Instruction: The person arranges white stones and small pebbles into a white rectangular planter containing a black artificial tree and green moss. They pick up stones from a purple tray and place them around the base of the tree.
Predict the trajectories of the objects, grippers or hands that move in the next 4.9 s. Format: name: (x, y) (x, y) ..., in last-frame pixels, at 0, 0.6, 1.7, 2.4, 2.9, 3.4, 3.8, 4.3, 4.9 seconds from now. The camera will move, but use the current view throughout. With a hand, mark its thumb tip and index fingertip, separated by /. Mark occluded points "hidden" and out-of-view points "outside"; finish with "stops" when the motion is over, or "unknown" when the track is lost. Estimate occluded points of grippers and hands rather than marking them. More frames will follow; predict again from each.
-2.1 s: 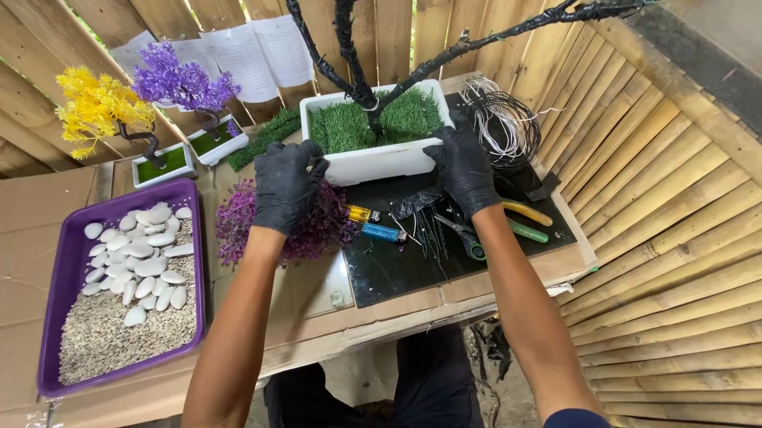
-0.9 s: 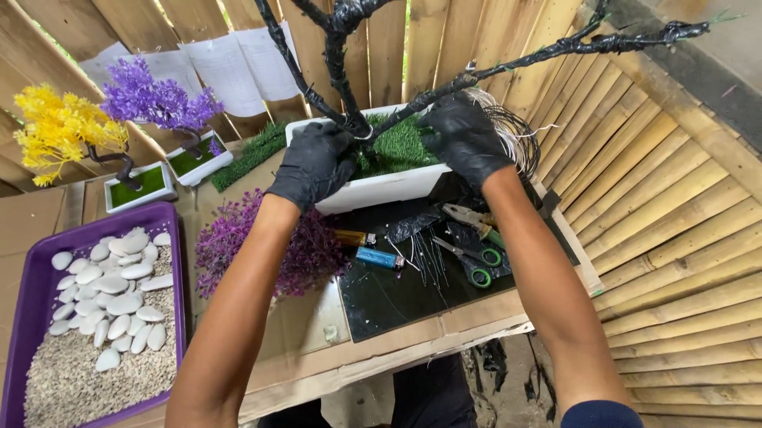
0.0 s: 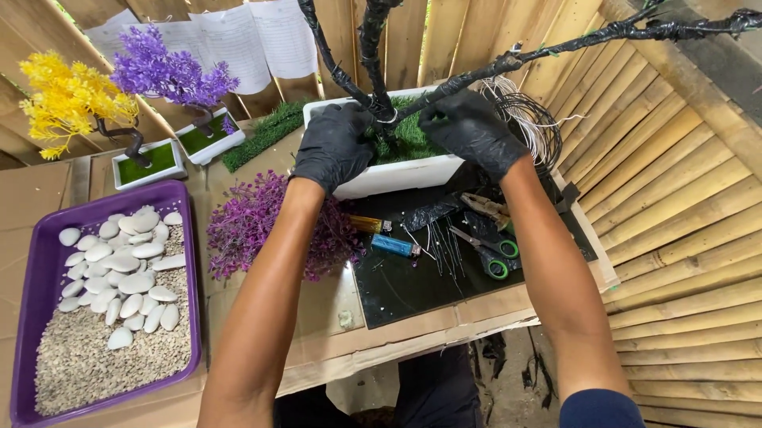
left hand: (372, 148)/(372, 123) (383, 143)/(377, 127) (367, 126)/(360, 121) (361, 131)/(346, 120) (378, 136)/(376, 122) (376, 132)/(376, 116) (380, 134)/(375, 120) (388, 142)/(369, 121) (392, 147)/(373, 128)
right hand: (420, 125)/(428, 120) (384, 149)/(395, 139) (394, 131)/(405, 133) (412, 123)/(420, 113) (455, 97)/(448, 99) (454, 100)/(454, 84) (442, 89)/(446, 85) (414, 129)/(423, 127) (405, 126)/(408, 120)

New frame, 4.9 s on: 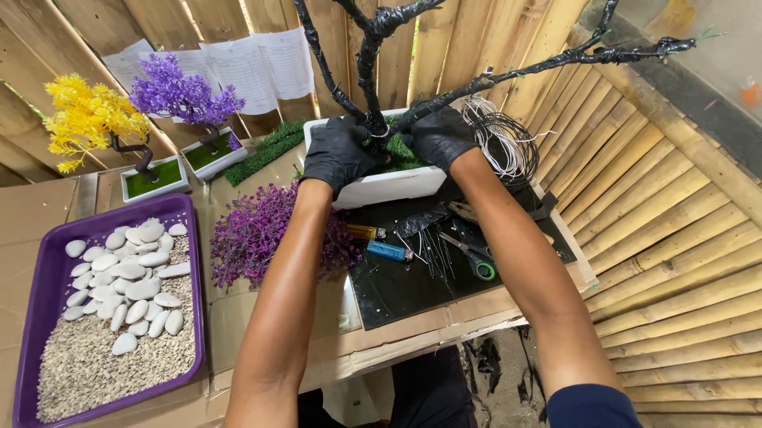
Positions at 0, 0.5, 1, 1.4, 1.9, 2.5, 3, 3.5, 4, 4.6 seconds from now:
left hand: (388, 160)/(369, 144) (384, 157)/(363, 144) (391, 165)/(371, 148) (393, 163)/(377, 141) (391, 159)/(381, 149) (395, 166)/(381, 149) (374, 163)/(363, 154) (372, 162)/(369, 153) stops

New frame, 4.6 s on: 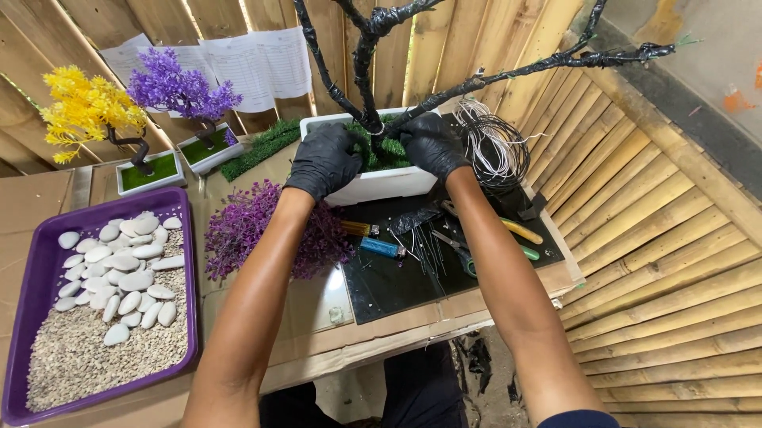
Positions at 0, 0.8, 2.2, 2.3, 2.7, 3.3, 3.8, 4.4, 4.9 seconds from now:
left hand: (362, 156)/(363, 141) (358, 158)/(364, 146) (362, 154)/(358, 137) (364, 152)/(356, 133) (367, 158)/(355, 122) (378, 164)/(361, 129) (376, 164)/(363, 147) (367, 166)/(360, 153) (368, 160)/(352, 152)
right hand: (402, 135)/(398, 138) (401, 135)/(398, 135) (396, 125)/(402, 123) (400, 125)/(408, 121) (387, 134)/(404, 114) (390, 135)/(400, 114) (391, 138)/(400, 125) (390, 143)/(393, 136) (390, 142)/(388, 140)

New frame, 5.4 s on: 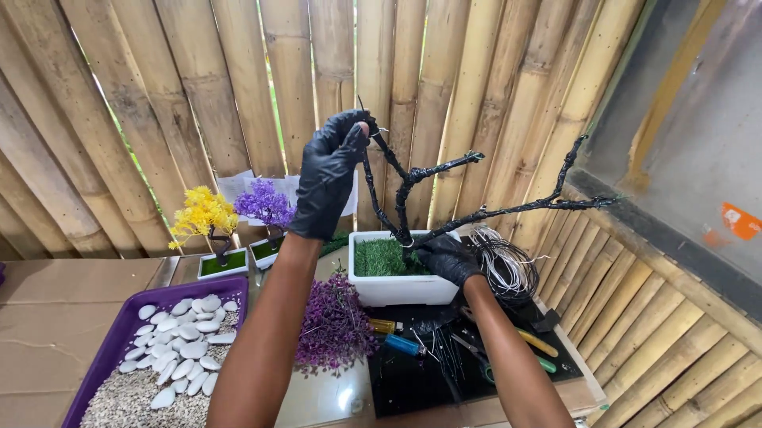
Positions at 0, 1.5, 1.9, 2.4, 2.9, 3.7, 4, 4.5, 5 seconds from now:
handful of white stones: hidden hidden hidden hidden hidden hidden hidden (110, 358) (146, 339)
left hand: (370, 120)/(368, 110) (358, 104)/(360, 106) (291, 131)/(301, 122) (274, 300)/(274, 291) (199, 356)/(192, 332) (210, 348)/(193, 341) (190, 344)/(181, 336) (108, 346)/(113, 344) (174, 327)/(167, 327)

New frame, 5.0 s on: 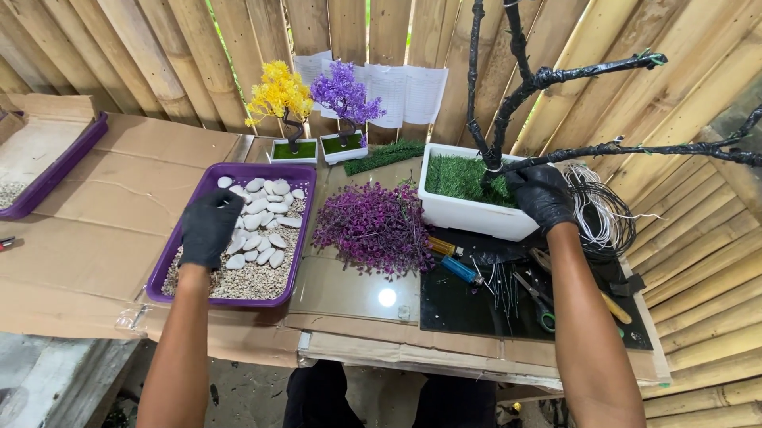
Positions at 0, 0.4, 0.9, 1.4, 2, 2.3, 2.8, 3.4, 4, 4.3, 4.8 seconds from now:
handful of white stones: (221, 203) (253, 219) (201, 220) (209, 214) (218, 208) (224, 206) (224, 206) (221, 209) (218, 213) (224, 218) (212, 211)
handful of white stones: hidden hidden hidden hidden hidden hidden (288, 170) (278, 182) (266, 196) (261, 210) (258, 241)
left hand: (245, 198)/(240, 197) (262, 223)/(252, 213) (204, 203)/(203, 196) (251, 208)/(246, 206) (239, 203)/(231, 201) (239, 206)/(235, 203) (233, 204)/(229, 199) (224, 205)/(221, 208) (228, 204)/(226, 207) (246, 217)/(235, 222) (231, 209)/(214, 212)
right hand: (508, 173)/(511, 173) (506, 173)/(512, 173) (506, 173)/(513, 173) (534, 171)/(537, 167) (315, 249)/(320, 248) (273, 209)/(273, 202) (289, 172)/(286, 163) (250, 247)/(252, 234) (256, 172)/(246, 194) (238, 208)/(248, 205) (258, 245)/(258, 233)

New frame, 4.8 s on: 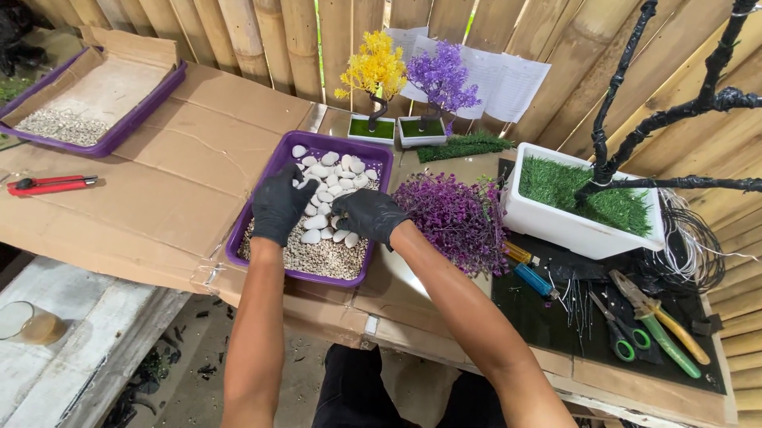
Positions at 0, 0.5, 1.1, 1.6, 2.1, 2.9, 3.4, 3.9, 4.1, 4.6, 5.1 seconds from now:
handful of white stones: (299, 183) (285, 178) (297, 208) (296, 221) (280, 207) (282, 204) (230, 196) (235, 196) stops
handful of white stones: (337, 220) (336, 224) (384, 193) (378, 203) (341, 197) (328, 211) (329, 205) (322, 196) (319, 193) (311, 183) (324, 186)
left hand: (317, 184)/(300, 185) (298, 172)/(304, 163) (309, 209)/(312, 203) (303, 227)/(298, 219) (290, 197)/(288, 192) (289, 198)/(283, 203) (222, 175)/(229, 180) (234, 172)/(233, 171) (235, 172)/(236, 179) (237, 176)/(240, 181) (222, 171)/(235, 183)
right hand: (337, 224)/(336, 212) (334, 235)/(339, 213) (381, 177)/(380, 171) (362, 194)/(362, 183) (329, 202)/(327, 194) (332, 212)/(333, 206) (325, 202)/(326, 196) (303, 179)/(302, 176) (315, 193)/(313, 189) (298, 175)/(310, 184) (321, 182)/(321, 178)

